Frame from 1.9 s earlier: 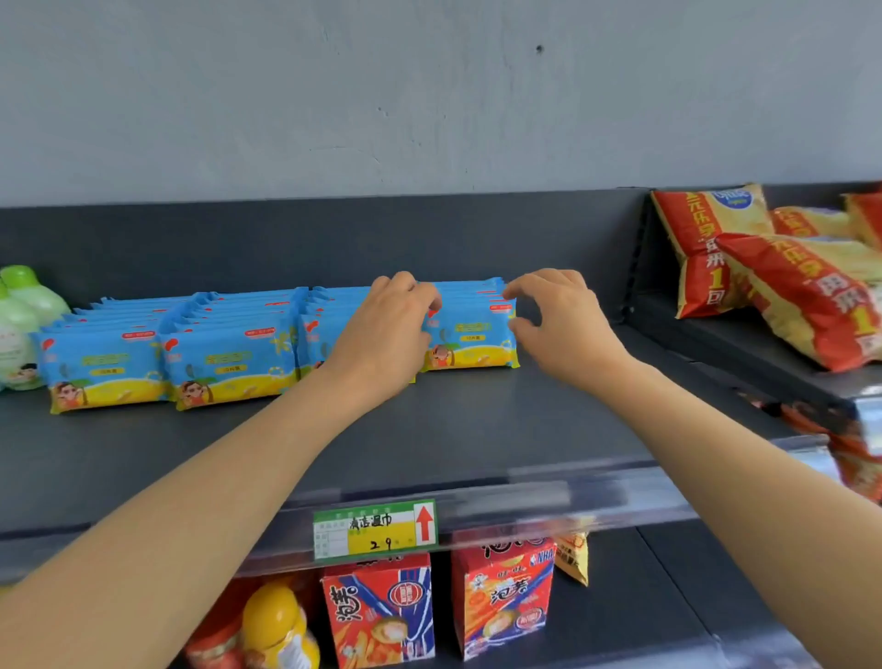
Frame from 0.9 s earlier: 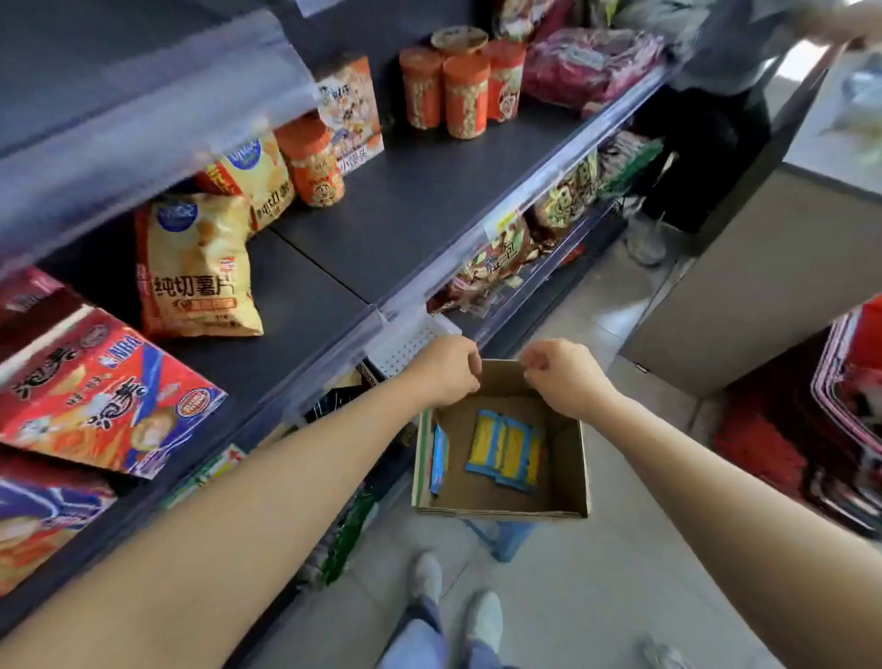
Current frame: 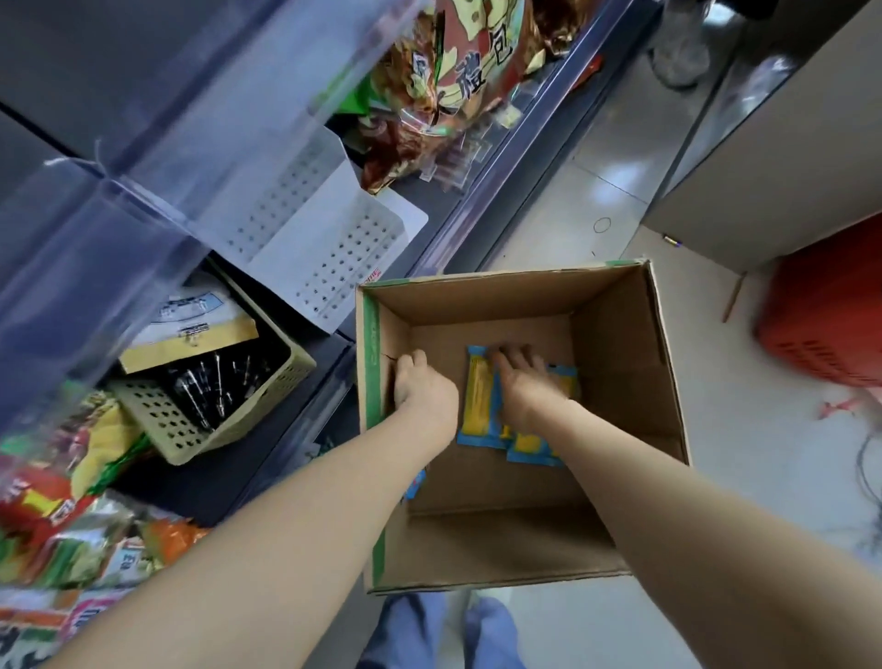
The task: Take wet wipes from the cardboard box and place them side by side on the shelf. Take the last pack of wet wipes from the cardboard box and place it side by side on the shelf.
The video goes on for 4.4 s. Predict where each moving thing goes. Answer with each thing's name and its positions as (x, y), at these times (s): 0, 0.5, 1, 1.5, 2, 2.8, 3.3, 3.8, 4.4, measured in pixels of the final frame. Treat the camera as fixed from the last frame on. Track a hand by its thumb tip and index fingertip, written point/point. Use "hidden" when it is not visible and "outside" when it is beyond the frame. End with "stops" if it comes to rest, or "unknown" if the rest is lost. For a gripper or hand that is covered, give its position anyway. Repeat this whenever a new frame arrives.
blue and yellow wet wipes pack: (415, 481) (459, 407) (441, 398) hidden hidden hidden hidden hidden hidden
blue and yellow wet wipes pack: (482, 397) (508, 386) (600, 356) hidden hidden hidden hidden hidden hidden
left hand: (428, 407)/(423, 382) (436, 398)/(437, 368) (410, 415)/(381, 351) unknown
right hand: (511, 411)/(491, 347) (518, 363)/(505, 336) (678, 348)/(649, 357) unknown

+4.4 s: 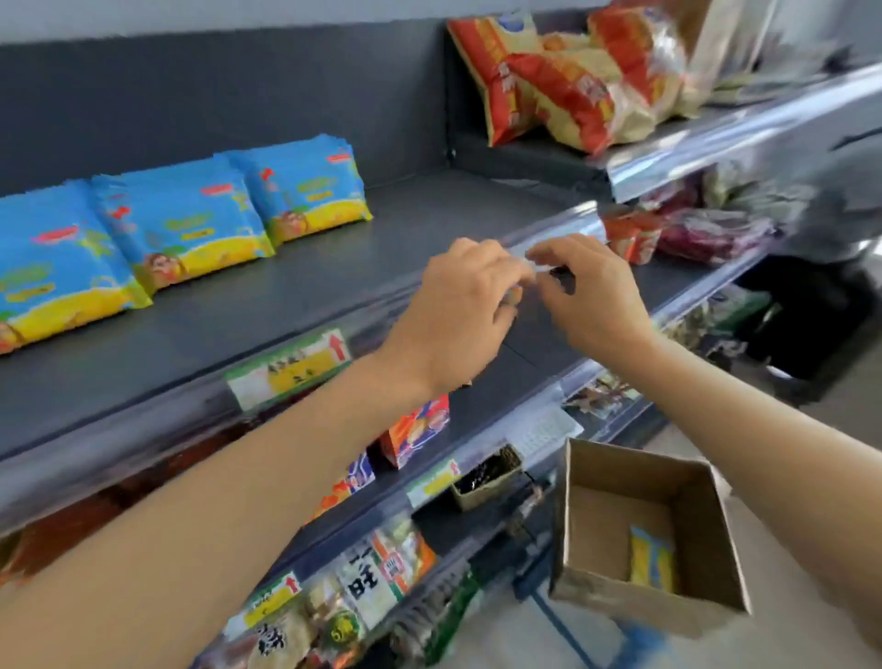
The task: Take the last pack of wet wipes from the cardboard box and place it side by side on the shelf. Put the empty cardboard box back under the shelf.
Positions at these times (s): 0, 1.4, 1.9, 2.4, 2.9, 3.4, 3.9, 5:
blue and yellow wet wipes pack: (652, 561) (640, 561) (670, 451) (665, 177) (350, 150) (300, 186) (310, 176) hidden
open cardboard box with green stripe: (648, 538) (648, 538) (648, 538) (648, 538) (648, 538) (648, 538) (648, 538) (649, 513)
left hand: (499, 312)/(520, 290) (601, 495)/(609, 496) (625, 410)/(634, 411) (577, 179)/(592, 173) (227, 152)/(247, 143) (199, 187)/(218, 180) (401, 180)/(414, 173) (574, 512)/(567, 501)
right hand: (543, 278)/(531, 258) (622, 558)/(665, 542) (661, 444)/(649, 441) (623, 194)/(607, 166) (337, 157)/(304, 120) (286, 183)/(263, 152) (419, 148)/(404, 137) (715, 502)/(719, 488)

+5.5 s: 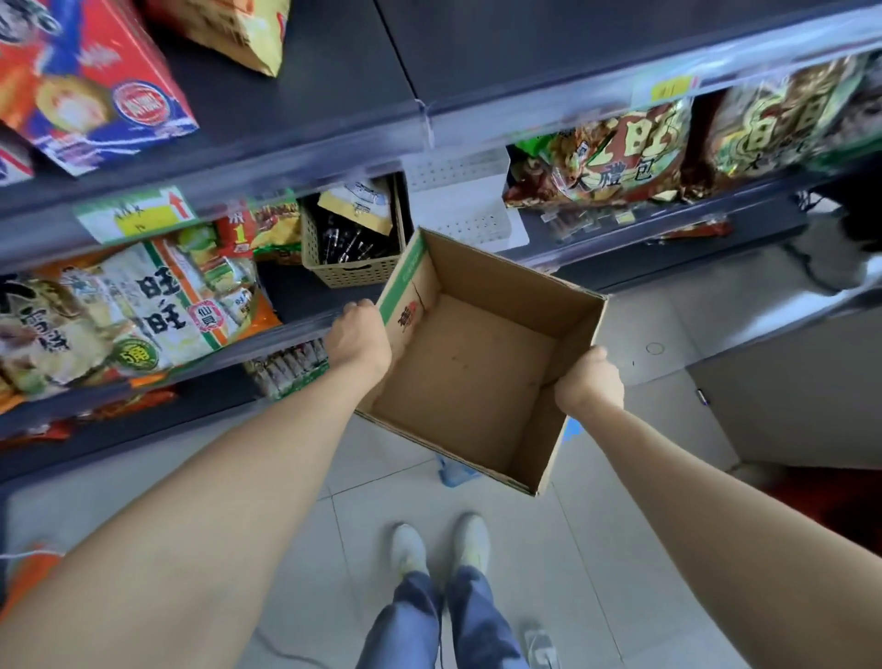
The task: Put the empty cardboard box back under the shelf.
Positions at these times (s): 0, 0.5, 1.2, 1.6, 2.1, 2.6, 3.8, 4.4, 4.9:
open cardboard box with green stripe: (480, 361) (216, 471) outside hidden hidden hidden hidden hidden outside
left hand: (357, 331)/(361, 316) outside unknown
right hand: (581, 383)/(594, 365) (357, 366)/(363, 353) outside unknown

